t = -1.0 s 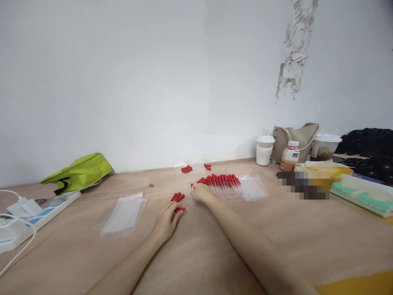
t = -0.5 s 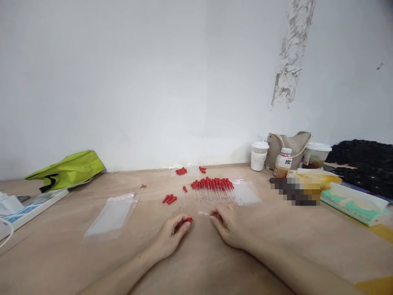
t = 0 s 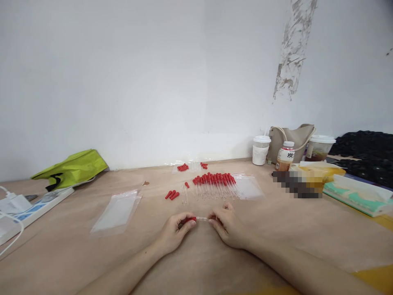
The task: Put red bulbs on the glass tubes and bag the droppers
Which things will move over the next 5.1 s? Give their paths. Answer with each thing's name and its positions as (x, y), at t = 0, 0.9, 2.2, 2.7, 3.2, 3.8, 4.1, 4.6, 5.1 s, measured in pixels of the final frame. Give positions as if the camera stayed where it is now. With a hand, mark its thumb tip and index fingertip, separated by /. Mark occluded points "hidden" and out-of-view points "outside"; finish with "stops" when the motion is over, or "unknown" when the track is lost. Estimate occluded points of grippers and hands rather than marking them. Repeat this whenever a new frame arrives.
red rubber bulb: (191, 220) (190, 230) (203, 183) hidden hidden hidden hidden hidden hidden
clear glass tube: (204, 219) (202, 227) hidden hidden hidden hidden hidden hidden hidden
red rubber bulb: (175, 196) (175, 196) (175, 196) (175, 196) (175, 193) (187, 209) (189, 214) (191, 215) (192, 221)
clear glass tube: hidden hidden hidden hidden hidden (212, 202) (207, 214) (204, 215) (204, 218)
left hand: (194, 221)/(197, 223) (197, 230)/(198, 234) (175, 209)/(173, 205) (172, 201)/(169, 197) (179, 194)/(177, 193) (188, 209)/(189, 202) (193, 216)/(187, 216) (194, 216)/(198, 216) (196, 221)/(198, 225)
right hand: (212, 220)/(210, 222) (208, 224)/(211, 234) (203, 183)/(205, 188) (193, 187)/(197, 191) unknown

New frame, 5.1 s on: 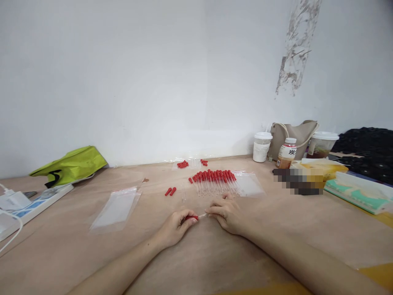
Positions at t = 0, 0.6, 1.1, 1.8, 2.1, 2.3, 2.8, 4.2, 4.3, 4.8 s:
red rubber bulb: (192, 218) (191, 220) (196, 222) (190, 217) (197, 186) (190, 182) stops
clear glass tube: (204, 216) (204, 218) (204, 221) (202, 218) (205, 194) hidden hidden hidden hidden hidden
red rubber bulb: (168, 192) (168, 192) (168, 192) (168, 192) (168, 192) (168, 192) (167, 190) (190, 207) (191, 209) (190, 214)
left hand: (195, 218)/(198, 222) (197, 221)/(199, 224) (199, 223)/(200, 225) (196, 221)/(198, 217) (176, 199)/(173, 190) (168, 195)/(164, 192) (171, 192)/(170, 189) (190, 208)/(195, 211) (191, 208)/(195, 213) (192, 214)/(195, 218)
right hand: (213, 212)/(206, 215) (209, 217)/(212, 224) (208, 217)/(211, 226) (207, 219)/(209, 225) (206, 197)/(209, 206) (195, 188)/(197, 193) (188, 185)/(192, 190) (214, 212)/(208, 210) (212, 213)/(207, 212) (210, 214)/(204, 216)

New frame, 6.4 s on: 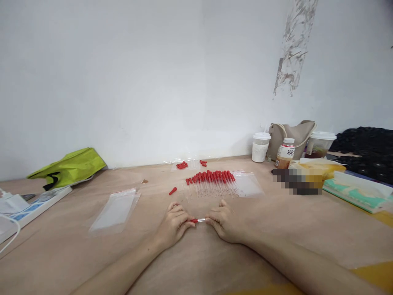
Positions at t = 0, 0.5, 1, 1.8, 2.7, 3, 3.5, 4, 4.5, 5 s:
red rubber bulb: (193, 220) (193, 223) (194, 212) (191, 180) hidden hidden hidden hidden hidden hidden
red rubber bulb: (173, 191) (173, 191) (173, 191) (173, 191) (170, 189) (187, 210) (190, 212) (189, 215) (189, 221) (190, 225)
clear glass tube: hidden hidden hidden hidden hidden (210, 204) (202, 210) (202, 215) (203, 219) (201, 223)
left hand: (195, 223)/(195, 223) (196, 226)/(195, 225) (193, 221)/(193, 210) (185, 213)/(183, 211) (174, 191)/(175, 188) (191, 211)/(185, 210) (190, 213)/(192, 208) (194, 217)/(197, 219) (196, 223)/(197, 224) (197, 225)/(199, 226)
right hand: (208, 218)/(212, 226) (209, 220)/(213, 229) (210, 216)/(212, 221) (192, 183)/(196, 188) (192, 190)/(195, 192) (215, 206)/(211, 207) (210, 213)/(208, 215) (208, 218)/(206, 221) (208, 218)/(206, 223) (204, 221)/(206, 229)

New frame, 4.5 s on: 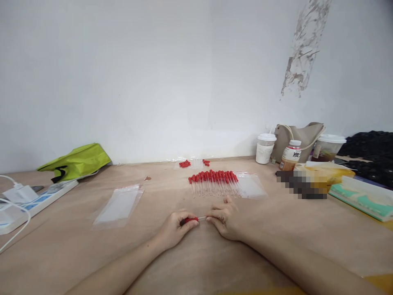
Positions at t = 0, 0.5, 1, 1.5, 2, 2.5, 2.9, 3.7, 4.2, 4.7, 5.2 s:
red rubber bulb: (191, 220) (192, 223) (188, 218) (204, 171) hidden hidden hidden hidden hidden hidden hidden
clear glass tube: (204, 218) (202, 222) (199, 221) (206, 180) hidden hidden hidden hidden hidden hidden hidden
clear zip bag: (251, 185) (251, 185) (251, 185) (251, 185) (251, 185) (252, 180) (253, 176) (192, 225) (196, 222) (197, 221) (203, 225)
glass dropper with red bulb: hidden hidden hidden hidden hidden hidden hidden (232, 180) (232, 178) (231, 174) (240, 196)
left hand: (197, 221)/(199, 223) (198, 223)/(200, 225) (189, 220)/(193, 213) (182, 211)/(183, 204) (182, 212)/(184, 207) (183, 211)/(184, 207) (183, 210)/(184, 205) (184, 224)/(188, 206) (198, 238)/(206, 222) (194, 242)/(204, 223) (195, 233)/(207, 222)
right hand: (209, 217)/(208, 222) (205, 220)/(207, 228) (207, 224)/(208, 229) (208, 180)/(208, 188) (219, 176)/(220, 178) unknown

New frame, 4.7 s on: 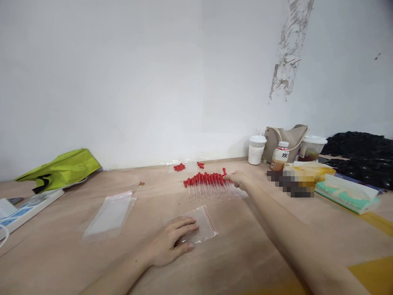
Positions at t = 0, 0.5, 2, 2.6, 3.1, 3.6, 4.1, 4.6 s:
clear zip bag: (193, 227) (200, 230) (201, 227) (204, 228) (205, 228) (204, 227) (204, 225) (203, 224)
glass dropper with red bulb: (225, 176) (234, 198) (205, 228) (206, 228) (206, 228) (206, 227) stops
glass dropper with red bulb: hidden hidden hidden (231, 184) (230, 181) (235, 185) (228, 206) (208, 217)
left hand: (191, 247)/(200, 228) (192, 238)/(204, 226) (199, 238)/(208, 220) (189, 243)/(197, 228) (188, 237)/(197, 228) (187, 236)/(197, 228) (187, 235)/(195, 218) (188, 235)/(196, 219)
right hand: (221, 179)/(227, 181) (230, 197)/(236, 186) (217, 224)/(218, 213) (222, 215)/(218, 205) (228, 181)/(229, 177) (233, 183)/(235, 173) (227, 200)/(231, 197) (215, 215)/(217, 212)

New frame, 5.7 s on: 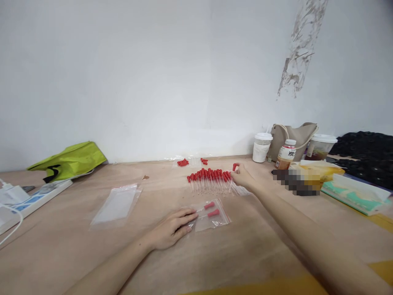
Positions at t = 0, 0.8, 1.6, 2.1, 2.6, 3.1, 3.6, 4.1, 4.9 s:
glass dropper with red bulb: (233, 174) (223, 205) (209, 214) (209, 214) (210, 215) (211, 215) (210, 215) (211, 217) (213, 218)
glass dropper with red bulb: hidden hidden (231, 179) (228, 178) (227, 172) (244, 191) (238, 196) (236, 199) (219, 211)
left hand: (190, 229)/(200, 216) (190, 228)/(199, 214) (190, 227)/(201, 218) (189, 228)/(199, 219) (193, 234)/(203, 223) (193, 233)/(203, 221) (193, 233)/(203, 220) (193, 232)/(203, 219) (193, 233)/(204, 223)
right hand: (230, 175)/(233, 167) (222, 206)/(223, 205) (222, 205)/(222, 201) (225, 180)/(228, 183) (225, 174)/(230, 177) (237, 193)/(246, 183) (235, 193)/(242, 194) (236, 195)/(239, 198) (223, 209)/(225, 209)

